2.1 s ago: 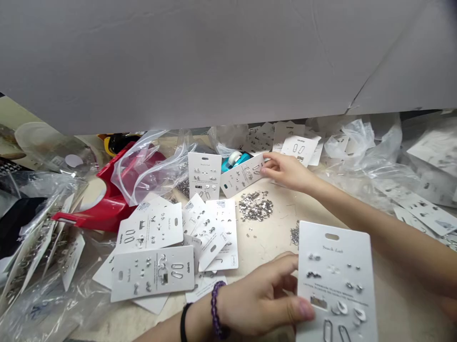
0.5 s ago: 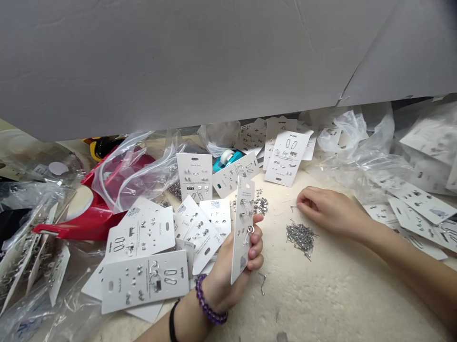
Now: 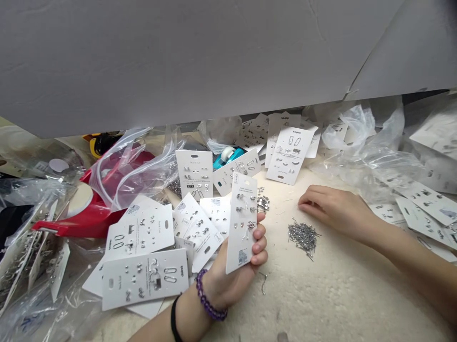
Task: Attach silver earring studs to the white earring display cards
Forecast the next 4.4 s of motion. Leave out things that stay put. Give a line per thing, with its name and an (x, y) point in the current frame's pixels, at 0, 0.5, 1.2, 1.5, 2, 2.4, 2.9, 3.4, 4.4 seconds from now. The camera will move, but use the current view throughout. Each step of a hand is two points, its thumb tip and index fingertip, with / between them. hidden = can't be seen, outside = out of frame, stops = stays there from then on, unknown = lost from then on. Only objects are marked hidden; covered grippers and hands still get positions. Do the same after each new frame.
white earring display card: (241, 222) (274, 211) (273, 212) (269, 208) (259, 218) (258, 223) (248, 219) (246, 218) (246, 222)
silver bar earring stud: (296, 206) (306, 202) (291, 226) (293, 225) hidden hidden hidden hidden hidden
left hand: (251, 226)/(263, 217) (263, 227)/(263, 216) (269, 234)/(265, 225) (263, 227)/(260, 218) (278, 240)/(260, 213) (270, 240)/(266, 216) (252, 236)/(250, 221) (250, 234)/(250, 221) (249, 236)/(253, 224)
right hand: (301, 204)/(303, 208) (312, 206)/(310, 204) (297, 225)/(300, 234) (292, 217)/(291, 218) (284, 243)/(288, 253) (286, 216)/(282, 225) (272, 202)/(271, 204) (271, 202)/(271, 205) (262, 236)/(262, 240)

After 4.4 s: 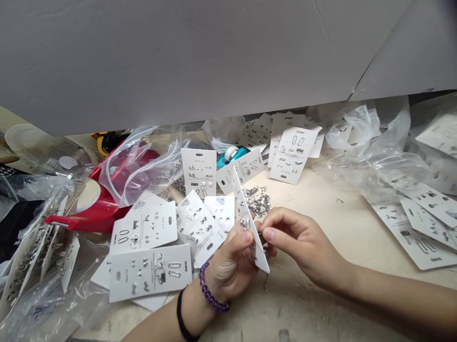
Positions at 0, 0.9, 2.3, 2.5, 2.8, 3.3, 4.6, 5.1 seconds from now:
white earring display card: (249, 219) (249, 220) (251, 223) (254, 220) (256, 213) (252, 201) (248, 190) (249, 191)
silver bar earring stud: hidden hidden hidden hidden hidden (280, 219) (275, 205) (275, 207)
left hand: (253, 233)/(256, 222) (256, 233)/(257, 226) (253, 236)/(255, 222) (256, 233)/(264, 228) (253, 219)/(263, 216) (255, 231)/(246, 198) (253, 216)/(246, 192) (255, 218)/(249, 195)
right hand: (265, 234)/(265, 237) (259, 232)/(254, 231) (262, 238)/(259, 240) (261, 238)/(259, 241) (268, 220)/(265, 224) (295, 229)/(301, 238) (305, 198)/(297, 203) (304, 195)/(309, 202)

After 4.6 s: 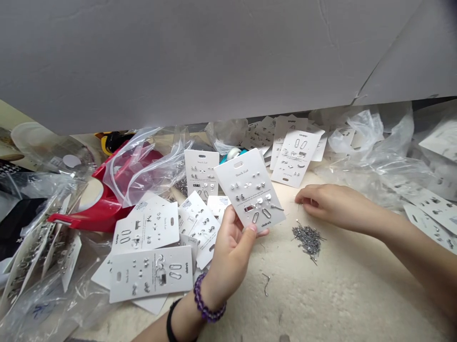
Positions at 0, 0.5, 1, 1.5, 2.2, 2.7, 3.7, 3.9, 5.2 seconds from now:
white earring display card: (250, 192) (251, 193) (253, 195) (271, 196) (276, 197) (277, 200) (278, 203) (281, 200) (235, 221)
silver bar earring stud: (277, 208) (278, 210) (279, 211) hidden hidden hidden (296, 225) hidden hidden
left hand: (256, 219)/(248, 194) (257, 221)/(251, 197) (259, 223)/(255, 199) (267, 231)/(270, 203) (269, 233)/(272, 205) (269, 230)/(272, 216) (266, 224)/(269, 213) (270, 228)/(269, 211) (250, 232)/(245, 225)
right hand: (307, 202)/(299, 206) (306, 198)/(311, 205) (306, 196)/(311, 205) (280, 229)/(274, 233) (278, 224)/(270, 230) (276, 226)/(273, 217) (289, 205)/(286, 179) (286, 206)/(284, 182) (276, 199)/(274, 201)

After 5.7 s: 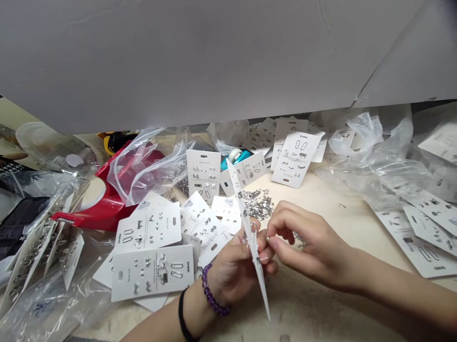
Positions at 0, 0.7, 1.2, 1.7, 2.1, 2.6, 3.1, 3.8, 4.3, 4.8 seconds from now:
white earring display card: (249, 236) (258, 242) (261, 241) (264, 244) (264, 246) (260, 249) (272, 244) (279, 232) (272, 234) (307, 263)
left hand: (260, 239)/(257, 239) (263, 241)/(261, 236) (264, 243)/(263, 236) (267, 250)/(267, 238) (269, 248)/(266, 243) (273, 250)/(263, 244) (275, 245)/(274, 245) (279, 244)/(278, 225) (271, 245)/(272, 224) (285, 266)/(298, 249)
right hand: (274, 240)/(274, 244) (269, 241)/(267, 243) (270, 242)/(271, 247) (273, 245)/(275, 250) (270, 244)/(270, 248) (271, 247)/(269, 249) (274, 247)/(278, 251) (271, 246)/(279, 247) (278, 221)/(278, 229) (355, 175)/(339, 173)

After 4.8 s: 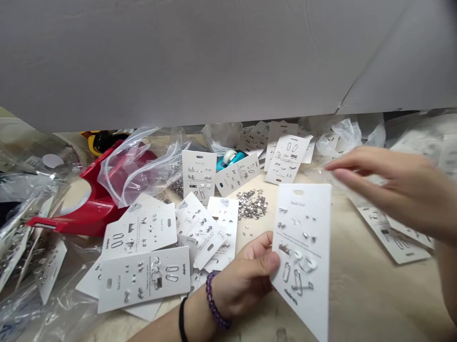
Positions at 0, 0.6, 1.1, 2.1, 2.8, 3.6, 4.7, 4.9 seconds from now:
white earring display card: (302, 255) (289, 233) (288, 232) (285, 230) (267, 233) (273, 245) (281, 244) (282, 243)
silver bar earring stud: (308, 288) (296, 255) (295, 254) (292, 251) hidden hidden hidden hidden
silver bar earring stud: (298, 276) (288, 251) (288, 251) (285, 248) hidden hidden hidden hidden
left hand: (283, 258)/(293, 243) (278, 243)/(287, 230) (276, 243)/(284, 232) (276, 242)/(284, 231) (271, 245)/(270, 236) (272, 248)/(275, 245) (278, 254)/(280, 244) (281, 249)/(281, 238)
right hand: (342, 173)/(328, 171) (339, 178)/(339, 181) (336, 176)/(337, 177) (345, 173)/(346, 186) (367, 215)/(361, 214) (282, 249)/(273, 250) (284, 256)/(270, 252) (280, 252)/(273, 251)

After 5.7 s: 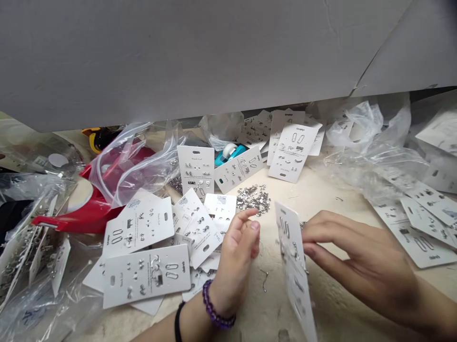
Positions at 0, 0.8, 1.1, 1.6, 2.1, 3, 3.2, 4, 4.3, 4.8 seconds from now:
white earring display card: (296, 271) (260, 271) (265, 280) (261, 276) (275, 279) (284, 280) (281, 280) stops
left hand: (255, 221)/(257, 212) (274, 238)/(274, 234) (271, 240)/(277, 246) (270, 239)/(274, 235) (272, 238)/(273, 243) (276, 250)/(268, 249) (276, 254)/(269, 249) stops
right hand: (305, 243)/(299, 251) (298, 243)/(291, 253) (294, 225)/(299, 258) (284, 232)/(281, 245) (282, 239)/(280, 256) (281, 248)/(281, 260) (283, 247)/(281, 262) (285, 248)/(285, 266) (285, 252)/(285, 270) (280, 257)/(283, 268)

